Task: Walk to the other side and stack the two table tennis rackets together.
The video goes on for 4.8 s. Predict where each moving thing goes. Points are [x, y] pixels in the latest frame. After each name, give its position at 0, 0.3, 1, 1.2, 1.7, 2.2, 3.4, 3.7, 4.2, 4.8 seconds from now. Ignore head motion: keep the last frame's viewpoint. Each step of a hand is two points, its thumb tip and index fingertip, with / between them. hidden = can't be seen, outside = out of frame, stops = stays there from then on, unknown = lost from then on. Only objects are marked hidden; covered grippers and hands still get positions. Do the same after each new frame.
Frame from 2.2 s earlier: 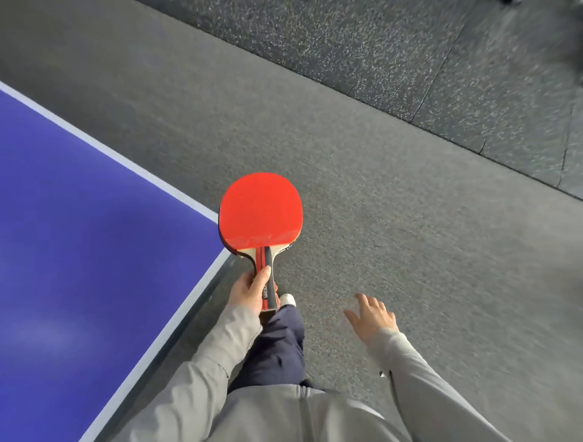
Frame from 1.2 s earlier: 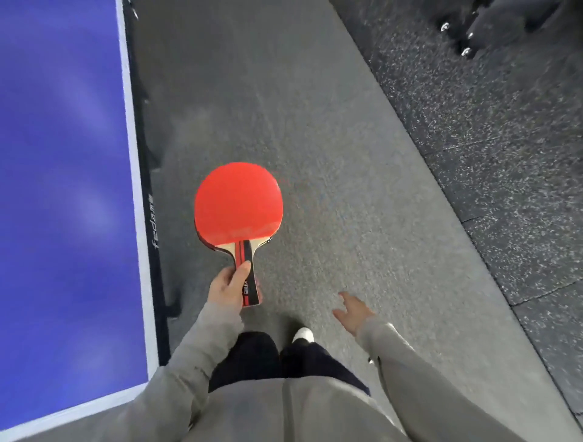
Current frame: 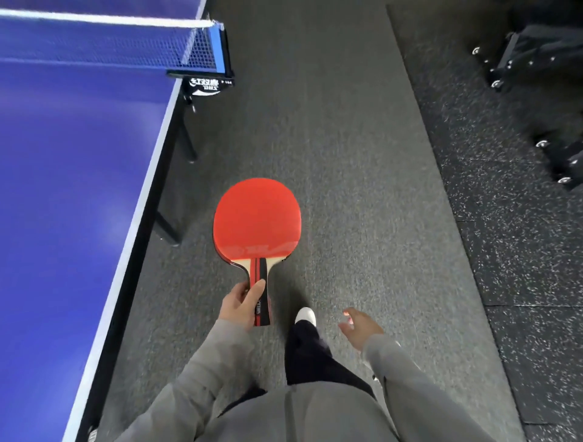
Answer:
stacked pair of red table tennis rackets: [258, 235] [281, 164] [287, 49] [283, 33] outside outside [115, 15] [119, 28] stops
left hand: [261, 282]/[265, 288] [288, 205]/[292, 212] [290, 79]/[294, 81] [288, 60]/[291, 62] [275, 18]/[280, 19] outside [137, 15]/[149, 25] [143, 31]/[151, 35] [143, 28]/[148, 39] [147, 28]/[141, 44]
right hand: [341, 323]/[343, 312] [363, 252]/[363, 248] [352, 140]/[353, 142] [352, 122]/[353, 125] [310, 54]/[307, 58] [298, 37]/[296, 41] [163, 3]/[151, 1] [162, 13]/[148, 6] stops

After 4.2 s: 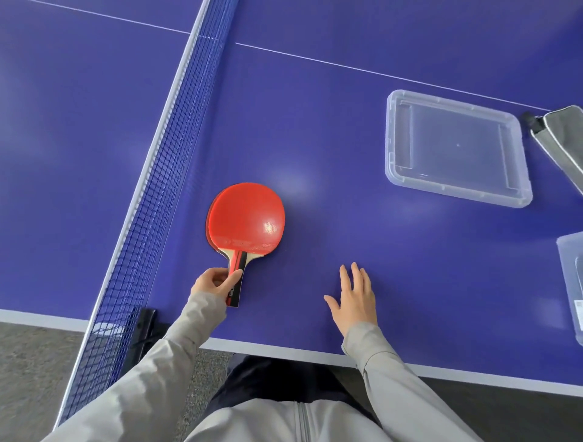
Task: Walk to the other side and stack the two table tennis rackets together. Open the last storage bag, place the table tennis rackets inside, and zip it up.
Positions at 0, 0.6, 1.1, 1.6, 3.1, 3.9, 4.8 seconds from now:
gray zippered racket bag with white piping: [565, 141] [565, 141] [565, 141] [565, 141] [565, 141] [566, 154] outside
left hand: [239, 269]/[233, 274] [242, 276]/[217, 264] [306, 288]/[293, 242] [439, 308]/[433, 255] outside outside outside
right hand: [327, 291]/[345, 263] [327, 293]/[344, 264] [361, 298]/[381, 273] [489, 341]/[520, 316] outside outside outside

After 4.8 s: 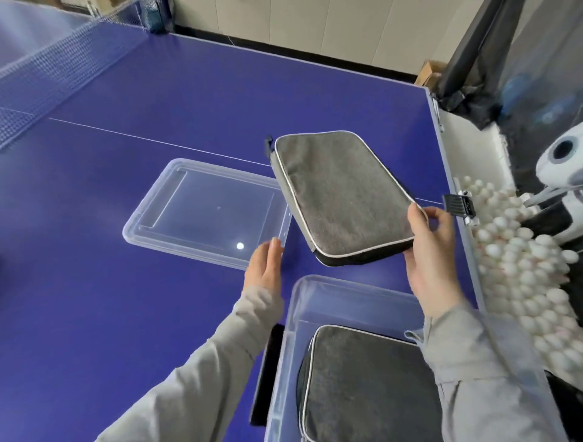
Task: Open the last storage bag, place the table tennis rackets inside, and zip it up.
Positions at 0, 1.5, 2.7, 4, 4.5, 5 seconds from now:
gray zippered racket bag with white piping: [346, 196] outside outside outside outside outside
left hand: [276, 236]/[286, 242] outside outside outside outside outside
right hand: [412, 204]/[420, 210] outside outside outside outside outside

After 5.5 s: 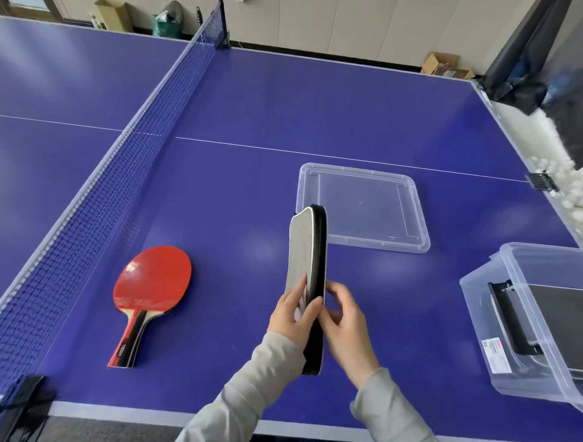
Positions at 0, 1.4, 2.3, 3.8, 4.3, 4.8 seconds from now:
stacked pair of red table tennis rackets: [148, 293] [148, 293] [148, 291] [320, 291] [344, 299] [348, 302]
gray zippered racket bag with white piping: [307, 284] [291, 315] stops
left hand: [318, 300]/[310, 275] [218, 323]/[205, 303] [149, 336]/[129, 335] [311, 338]/[304, 342] [335, 344]/[325, 345] [345, 345]/[325, 342]
right hand: [314, 303]/[315, 286] [361, 337]/[375, 311] [357, 356]/[365, 328] [365, 353]/[376, 321] stops

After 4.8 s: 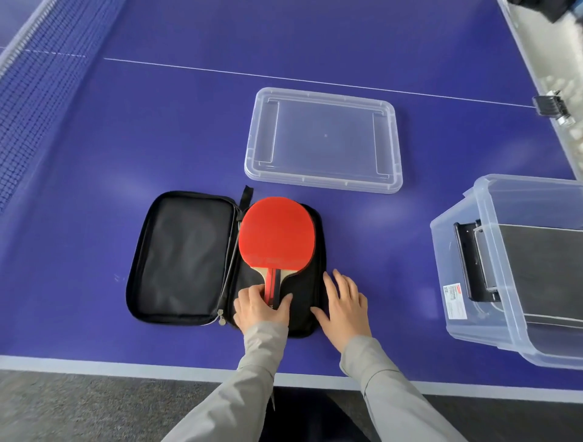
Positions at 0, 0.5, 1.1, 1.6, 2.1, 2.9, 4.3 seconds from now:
gray zippered racket bag with white piping: [227, 263] [230, 264] [269, 257] [278, 260] [283, 265] [295, 272] [246, 236]
left hand: [289, 294]/[268, 291] [156, 295]/[129, 298] [237, 317]/[230, 281] [320, 337]/[317, 306] [255, 244]/[246, 249] [278, 260]/[260, 250] [227, 239]/[207, 246]
right hand: [313, 303]/[326, 271] [314, 305]/[328, 277] [319, 291]/[328, 270] [306, 265]/[321, 261] [319, 269]/[327, 264] [339, 276]/[344, 254] [320, 303]/[323, 313]

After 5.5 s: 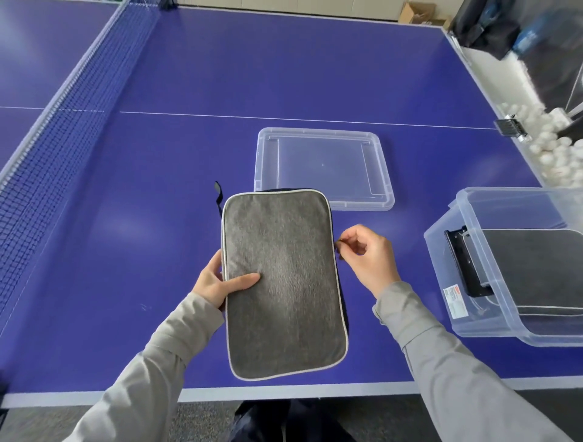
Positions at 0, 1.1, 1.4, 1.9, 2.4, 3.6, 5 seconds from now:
gray zippered racket bag with white piping: [283, 283] [255, 272] [255, 268] [270, 255] [264, 252] [239, 254] [199, 250]
left hand: [257, 279]/[248, 249] [245, 278]/[248, 231] [243, 276]/[245, 232] [243, 282]/[236, 246] [251, 261]/[240, 224] [233, 223]/[222, 220] [206, 241]/[201, 217]
right hand: [339, 245]/[340, 245] [337, 227]/[336, 224] [340, 222]/[339, 218] [328, 212]/[331, 211] [313, 213]/[312, 213] [262, 210]/[258, 213] [205, 200]/[207, 205]

